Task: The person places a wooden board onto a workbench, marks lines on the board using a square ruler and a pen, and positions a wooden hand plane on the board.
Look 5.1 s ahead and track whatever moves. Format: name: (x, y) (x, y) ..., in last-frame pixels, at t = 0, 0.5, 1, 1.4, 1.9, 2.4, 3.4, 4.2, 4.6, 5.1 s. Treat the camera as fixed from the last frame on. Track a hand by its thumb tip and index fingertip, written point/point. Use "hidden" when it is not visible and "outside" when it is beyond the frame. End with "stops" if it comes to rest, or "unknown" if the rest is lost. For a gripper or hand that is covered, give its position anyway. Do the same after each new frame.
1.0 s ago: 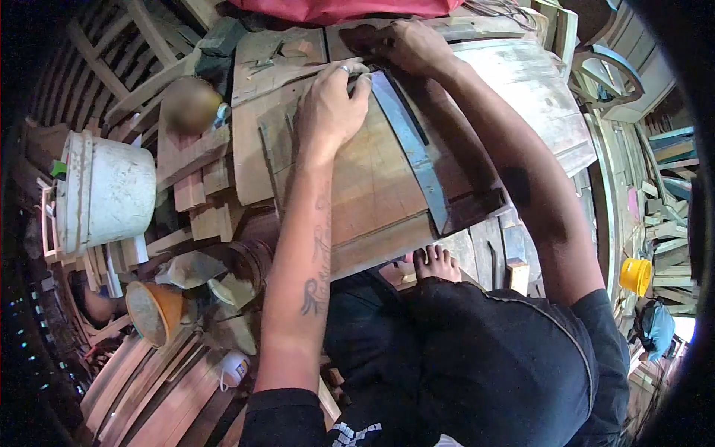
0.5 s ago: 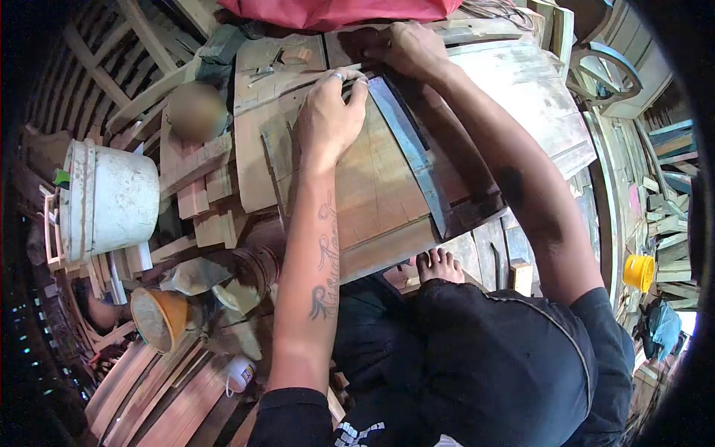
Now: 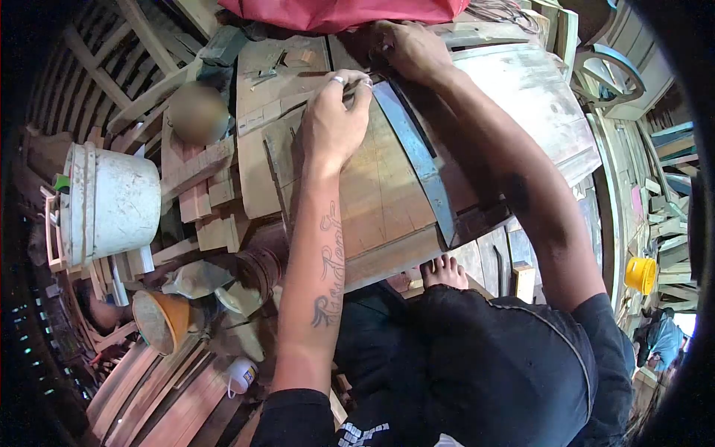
metal try square ruler: (422, 165) (422, 165) (422, 165) (422, 165) (422, 165) (422, 165) (422, 165) (422, 165) (428, 167) (462, 158)
black pen: (411, 117) (411, 117) (411, 117) (411, 117) (411, 117) (411, 117) (411, 117) (411, 117) (464, 94) (522, 84)
long dark wooden block (hand plane): hidden hidden (447, 36) (448, 37) (557, 62) (529, 175) (560, 96) (453, 175) (498, 151) (561, 162)
metal nail: hidden (378, 68) (383, 75) (395, 83) (436, 111) (471, 129) (469, 130) (366, 46) (482, 212) (476, 222)
left hand: (365, 83)/(359, 80) (377, 87)/(369, 69) (376, 90)/(374, 82) (392, 98)/(388, 90) (428, 129)/(423, 116) (461, 141)/(458, 133) (451, 142)/(457, 128) (369, 71)/(363, 66) (453, 220)/(459, 211) (475, 233)/(476, 228)
right hand: (378, 50)/(376, 41) (391, 66)/(395, 52) (455, 33)/(454, 18) (459, 33)/(451, 16) (548, 39)/(531, 17) (543, 130)/(516, 132) (511, 22)/outside (459, 201)/(446, 138) (494, 159)/(494, 108) (541, 129)/(543, 98)

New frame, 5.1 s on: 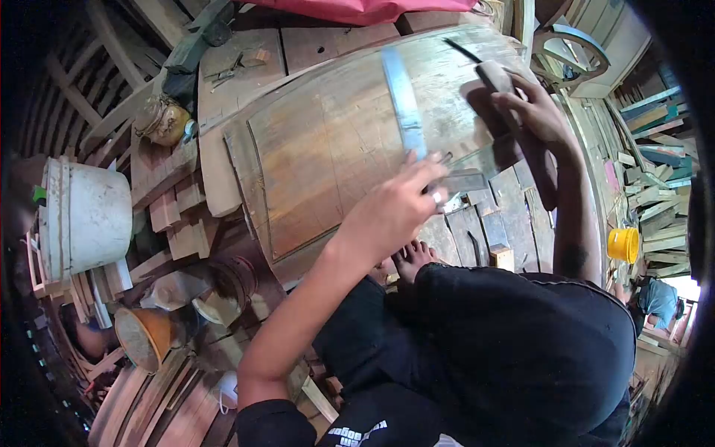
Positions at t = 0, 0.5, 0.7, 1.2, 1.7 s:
metal try square ruler: (411, 129) (463, 82) stops
black pen: (466, 53) (489, 59) stops
long dark wooden block (hand plane): (520, 129) (541, 132) (546, 131) (431, 119) (416, 107)
metal nail: (436, 192) (494, 137) (413, 133) (392, 128) (391, 123)
left hand: (436, 204)/(437, 199) (475, 142)/(475, 131) (403, 147)/(402, 137) (389, 141)/(387, 132) (385, 138)/(386, 131)
right hand: (495, 98)/(495, 71) (519, 107)/(524, 77) (523, 100)/(531, 70) (430, 150)/(421, 70) (414, 138)/(405, 60)

